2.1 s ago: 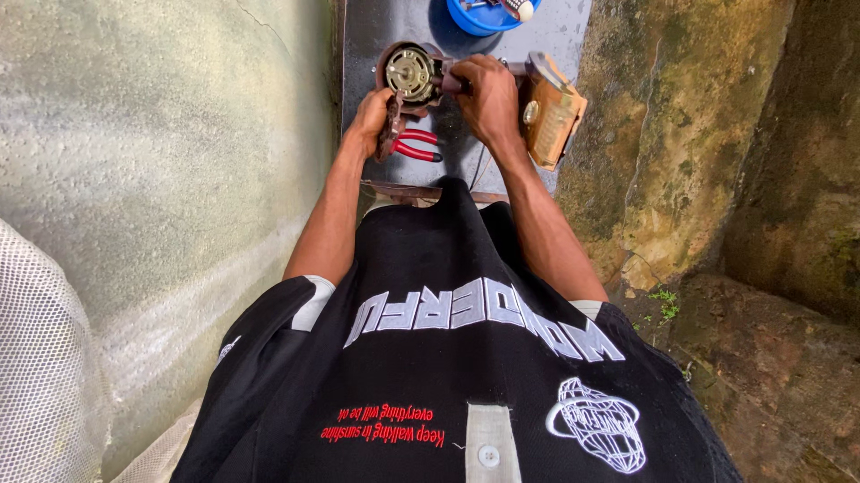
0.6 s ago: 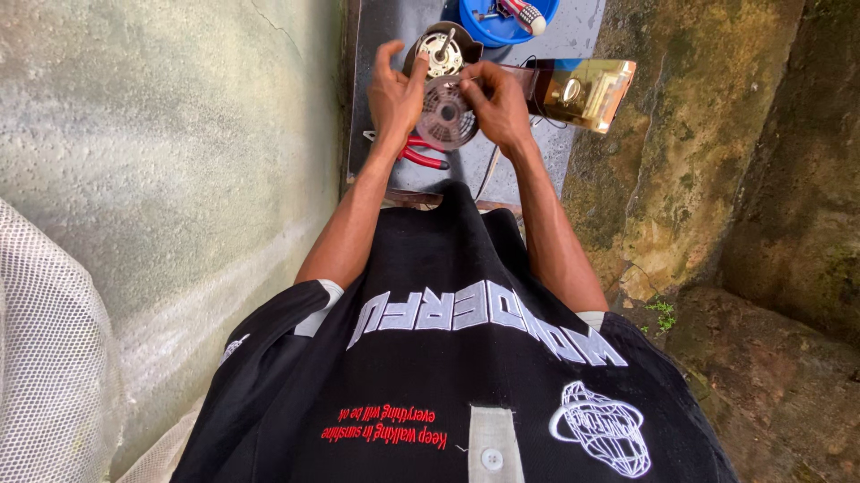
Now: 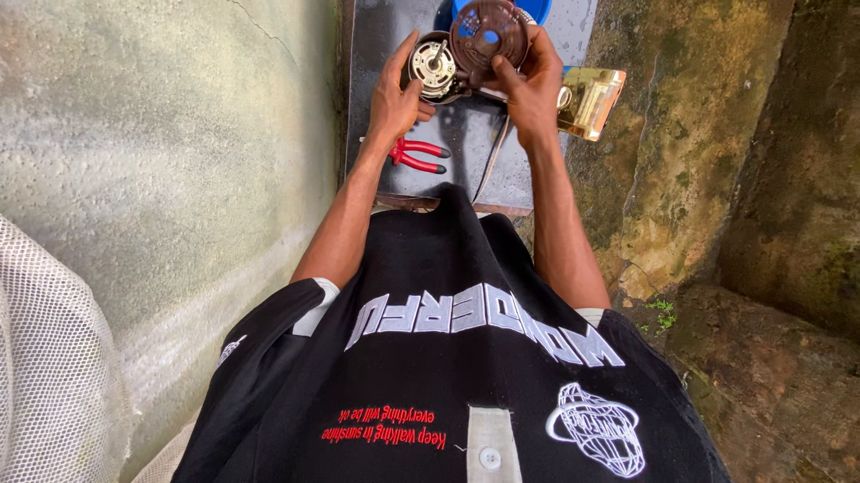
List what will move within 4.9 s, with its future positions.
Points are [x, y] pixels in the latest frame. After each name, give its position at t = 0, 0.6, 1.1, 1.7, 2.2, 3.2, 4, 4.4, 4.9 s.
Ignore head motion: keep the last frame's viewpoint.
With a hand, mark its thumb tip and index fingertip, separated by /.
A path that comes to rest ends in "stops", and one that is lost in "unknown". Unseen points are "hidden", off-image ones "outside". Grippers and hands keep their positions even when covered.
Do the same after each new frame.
fan motor assembly with brown neck and gold control panel: [524, 89] [524, 94] [522, 95] [521, 100] [520, 97] [519, 106] [518, 99] stops
round perforated motor cover: [488, 38] [445, 53] [437, 63] [439, 84] [440, 81] stops
brown dome-shaped motor housing: [430, 74] [429, 79] [430, 86] hidden hidden hidden hidden [416, 90] [415, 90]
left hand: [417, 87]/[414, 35] [399, 55]/[412, 45] [420, 74]/[408, 40] [448, 119]/[419, 48] [451, 118]/[431, 42] [453, 124]/[424, 46] [450, 120]/[417, 41] [442, 124]/[430, 38] [444, 123]/[429, 36]
right hand: [498, 58]/[505, 43] [448, 88]/[466, 62] [444, 62]/[447, 51] [454, 68]/[458, 64] [455, 66]/[458, 63] [461, 65]/[466, 68] [459, 65]/[460, 62] stops

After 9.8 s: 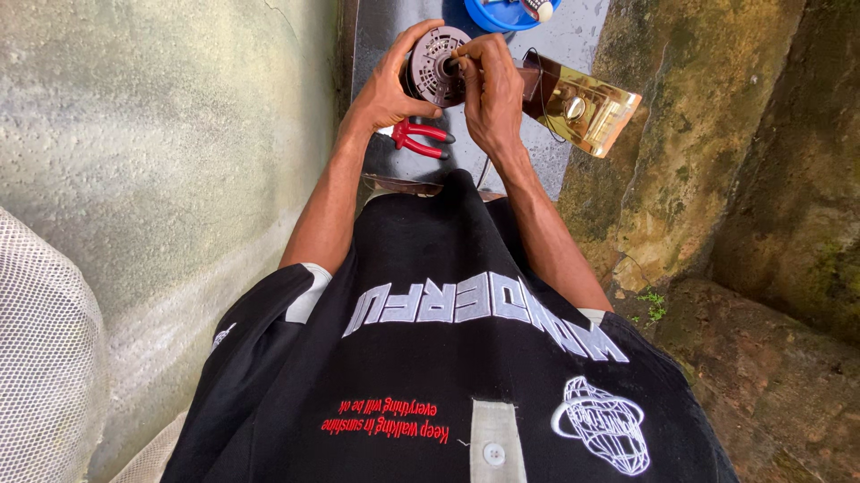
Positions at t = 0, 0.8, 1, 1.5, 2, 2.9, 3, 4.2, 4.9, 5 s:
round perforated motor cover: [443, 66] [440, 67] [441, 69] [444, 68] [442, 69] [440, 66] [441, 65] [453, 55] [463, 53] [462, 49]
left hand: [438, 122]/[438, 27] [441, 123]/[430, 19] [441, 119]/[439, 24] [444, 121]/[440, 26] [444, 121]/[437, 28] [436, 125]/[412, 18] [436, 124]/[408, 19] [443, 64]/[409, 47] [451, 58]/[418, 46] [447, 59]/[420, 48]
right hand: [462, 57]/[464, 56] [460, 59]/[461, 57] [462, 59]/[462, 57] [462, 62]/[462, 57] [461, 64]/[459, 57] [460, 58]/[459, 55] [459, 57]/[459, 54] [478, 48]/[473, 48] [492, 39]/[488, 42] [490, 37]/[488, 40]

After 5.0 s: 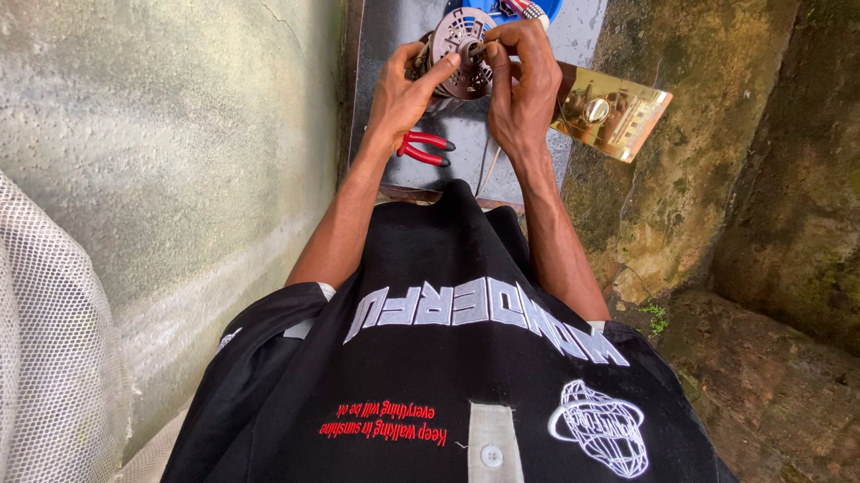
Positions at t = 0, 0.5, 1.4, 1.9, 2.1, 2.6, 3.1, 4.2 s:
round perforated motor cover: [466, 52] [458, 59] [474, 58] [462, 70] [463, 71] [462, 73] [459, 75] [460, 81]
left hand: [452, 62]/[425, 52] [448, 70]/[428, 46] [467, 109]/[433, 36] [479, 109]/[455, 36] [474, 117]/[455, 31] [477, 110]/[454, 47] [476, 117]/[450, 35] [470, 116]/[453, 35]
right hand: [494, 40]/[492, 42] [480, 49]/[482, 49] [506, 41]/[502, 45] [483, 51]/[485, 50] [483, 51]/[487, 51] [473, 58]/[481, 47] [454, 125]/[469, 25] [450, 133]/[470, 28]

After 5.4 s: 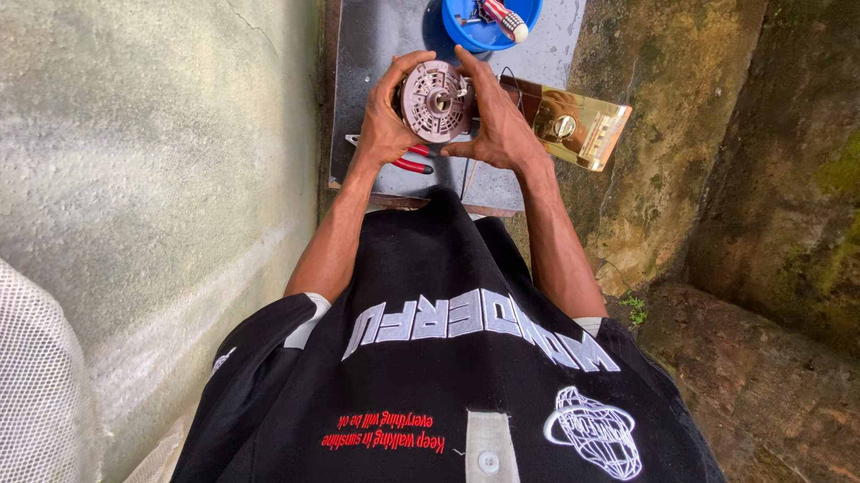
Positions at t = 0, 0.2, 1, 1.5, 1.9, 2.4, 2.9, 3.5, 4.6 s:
fan motor assembly with brown neck and gold control panel: [517, 106] [519, 109] [526, 124] [537, 141] [554, 149] [547, 148] [527, 162] [500, 176] [483, 173]
round perforated motor cover: [438, 101] [438, 103] [447, 95] [471, 89] [497, 85] [505, 79] [509, 87] [510, 95] [502, 97]
brown dome-shaped motor housing: [402, 98] [404, 99] [408, 95] [429, 111] [406, 51] [430, 58] stops
left hand: [452, 136]/[432, 58] [452, 132]/[434, 60] [446, 139]/[413, 39] [446, 151]/[419, 68] [428, 84]/[372, 41] [423, 104]/[364, 73] [523, 138]/[491, 112] [511, 130]/[485, 124] [494, 130]/[478, 119]
right hand: [443, 160]/[462, 49] [460, 147]/[468, 56] [459, 121]/[472, 86] [475, 122]/[489, 92] [488, 127]/[501, 106] [494, 124]/[510, 93] [508, 120]/[513, 108] [485, 141]/[498, 138] [523, 134]/[549, 113]

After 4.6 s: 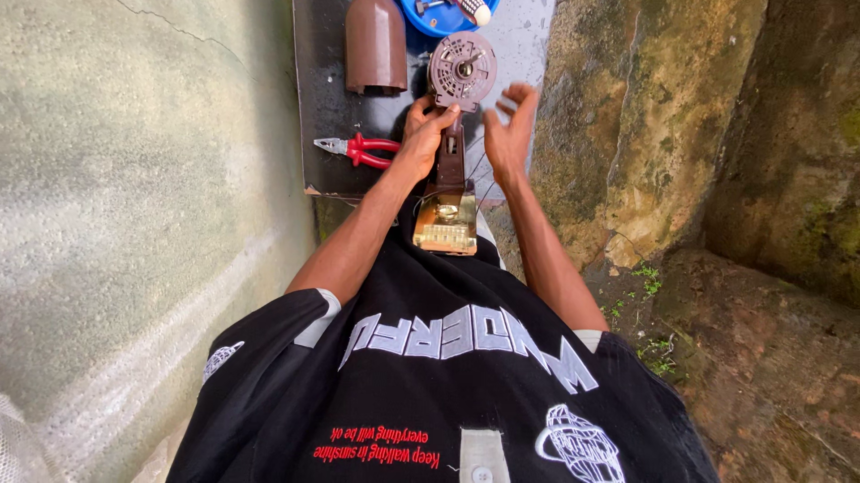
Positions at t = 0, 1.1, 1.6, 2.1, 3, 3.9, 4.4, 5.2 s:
screwdriver with stars-and-stripes handle: [470, 7] [470, 7] [470, 7] [470, 7] outside hidden hidden hidden
left hand: [457, 108]/[441, 95] [432, 80]/[441, 96] [436, 85]/[438, 99] [436, 88]/[437, 105] [445, 91]/[443, 106] stops
right hand: [486, 111]/[513, 84] [438, 86]/[475, 27] [437, 91]/[471, 30] [437, 96]/[469, 32] [503, 18]/outside outside outside outside

